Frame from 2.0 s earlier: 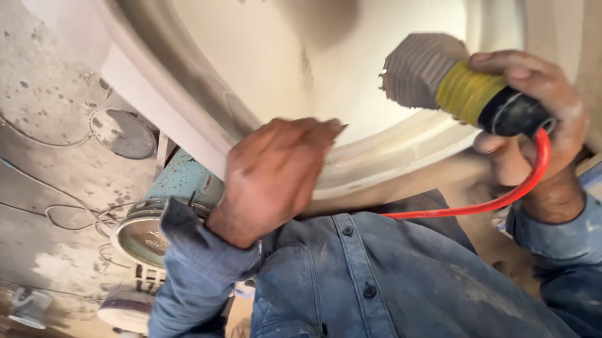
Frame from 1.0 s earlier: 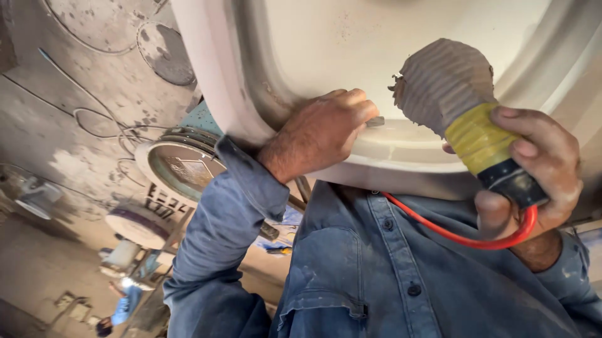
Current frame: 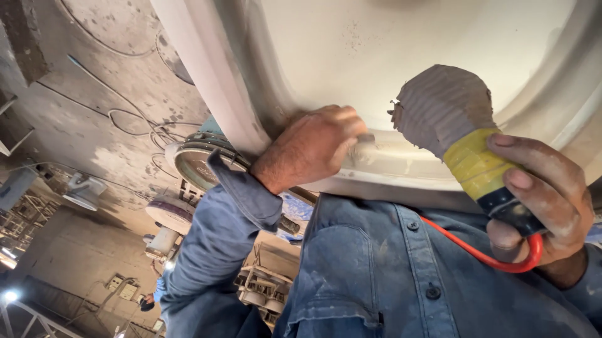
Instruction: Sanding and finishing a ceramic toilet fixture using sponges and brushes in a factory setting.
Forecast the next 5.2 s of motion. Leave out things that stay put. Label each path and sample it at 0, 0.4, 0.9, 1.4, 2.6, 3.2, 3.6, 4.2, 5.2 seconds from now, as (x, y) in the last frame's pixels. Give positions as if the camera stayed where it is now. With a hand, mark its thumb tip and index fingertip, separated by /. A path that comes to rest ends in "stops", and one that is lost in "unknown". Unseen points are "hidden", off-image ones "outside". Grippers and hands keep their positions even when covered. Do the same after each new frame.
corded work lamp with cardboard shade and yellow tape: (466, 146) (461, 138) (466, 140) (468, 135) (480, 134) (479, 124) (474, 120) (514, 116) (473, 122)
small gray sanding pad: (363, 142) (384, 139) (394, 145) (401, 150) (412, 155) (428, 147) (432, 159) (454, 133) (409, 138)
left hand: (343, 144)/(365, 139) (364, 141)/(381, 134) (373, 146)/(384, 142) (383, 151)/(394, 149) (396, 158)/(402, 154) (409, 154)/(421, 145) (415, 161)/(428, 154) (429, 147)/(451, 129) (385, 140)/(402, 132)
right hand: (492, 222)/(511, 169) (487, 224)/(516, 167) (492, 224)/(519, 166) (492, 220)/(525, 161) (513, 233)/(550, 169) (521, 227)/(552, 161) (512, 223)/(545, 160) (541, 239)/(590, 172) (521, 227)/(563, 155)

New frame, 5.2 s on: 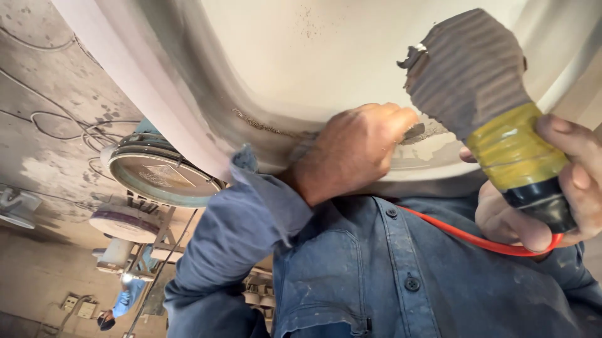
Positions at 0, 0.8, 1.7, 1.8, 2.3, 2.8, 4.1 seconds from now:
corded work lamp with cardboard shade and yellow tape: (491, 120) (469, 128) (472, 131) (471, 132) (468, 123) (491, 130) (483, 138)
small gray sanding pad: (413, 131) (397, 154) (387, 133) (390, 143) (375, 153) (374, 136) (353, 156)
left hand: (387, 135)/(405, 126) (375, 154)/(388, 141) (369, 137)/(378, 124) (369, 147)/(381, 136) (370, 163)/(371, 152) (362, 139)/(367, 134) (345, 157)/(351, 155)
right hand: (543, 235)/(598, 161) (498, 221)/(529, 153) (486, 218)/(507, 154) (488, 219)/(512, 155) (490, 211)/(506, 153) (510, 216)/(536, 155) (515, 230)/(538, 163)

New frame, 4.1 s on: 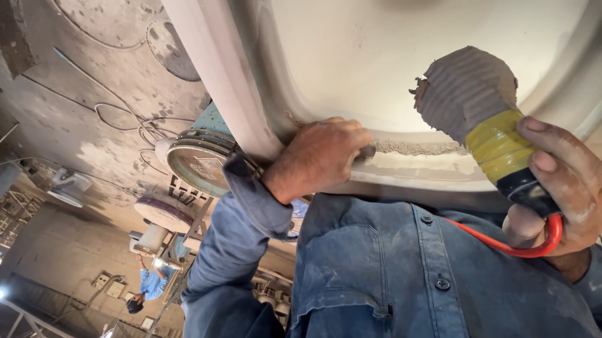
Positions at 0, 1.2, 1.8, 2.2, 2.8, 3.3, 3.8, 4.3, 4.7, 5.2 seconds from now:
corded work lamp with cardboard shade and yellow tape: (489, 129) (494, 114) (505, 112) (510, 112) (514, 107) (514, 115) (510, 119) (501, 122) (490, 121) (498, 113)
small gray sanding pad: (365, 151) (411, 146) (449, 143) (457, 147) (456, 132) (450, 147) (447, 135) (422, 133) (421, 149) (451, 153)
left hand: (356, 152)/(362, 151) (393, 146)/(400, 147) (430, 154)/(437, 146) (435, 154)/(441, 144) (440, 156)/(442, 141) (434, 163)/(443, 148) (424, 143)/(437, 133) (406, 138)/(413, 132) (414, 153)/(417, 144) (430, 156)/(446, 149)
right hand: (519, 219)/(543, 153) (513, 224)/(550, 158) (527, 233)/(572, 161) (528, 241)/(579, 168) (540, 237)/(600, 159) (535, 240)/(576, 151) (543, 256)/(598, 185) (549, 254)/(587, 177) (528, 235)/(562, 152) (535, 234)/(570, 153)

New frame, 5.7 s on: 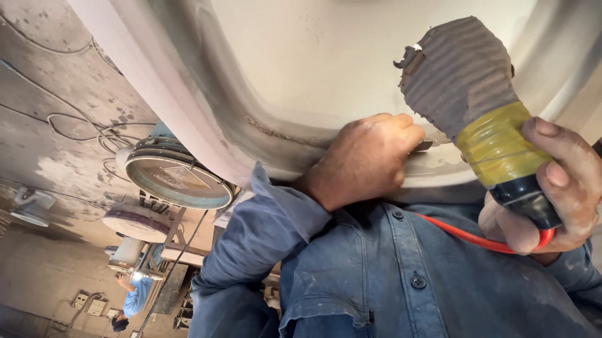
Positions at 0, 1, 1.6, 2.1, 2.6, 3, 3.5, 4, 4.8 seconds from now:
corded work lamp with cardboard shade and yellow tape: (483, 117) (481, 172) outside outside outside (195, 318) (192, 323) stops
small gray sanding pad: (422, 146) (384, 154) (215, 236) (233, 259) (235, 240) (237, 229) (233, 213) (231, 210) (230, 203)
left hand: (399, 157)/(408, 147) (380, 155)/(383, 156) (227, 239)/(228, 236) (237, 258)/(229, 251) (238, 245)/(235, 233) (235, 228)/(229, 223) (234, 214)/(232, 205) (230, 211)/(228, 202) (229, 205)/(225, 197)
right hand: (523, 247)/(557, 169) (517, 247)/(544, 160) (398, 265)/(392, 192) (263, 233)/(252, 173) (258, 225)/(228, 216) (285, 196)/(255, 181) (202, 111)/(162, 111) (235, 147)/(199, 141) (257, 157)/(235, 159)

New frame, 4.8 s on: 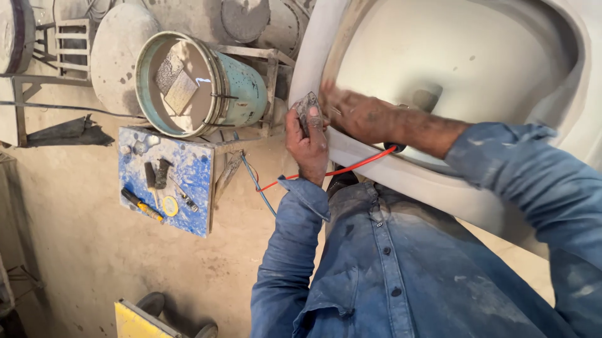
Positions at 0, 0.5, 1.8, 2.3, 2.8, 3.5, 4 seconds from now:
corded work lamp with cardboard shade and yellow tape: (395, 146) (413, 117) (532, 34) hidden hidden outside hidden
small gray sanding pad: (308, 110) (310, 111) hidden hidden hidden (342, 23) (397, 34)
right hand: (343, 112)/(328, 94) (410, 142)/(377, 130) (421, 73)/(443, 63) unknown

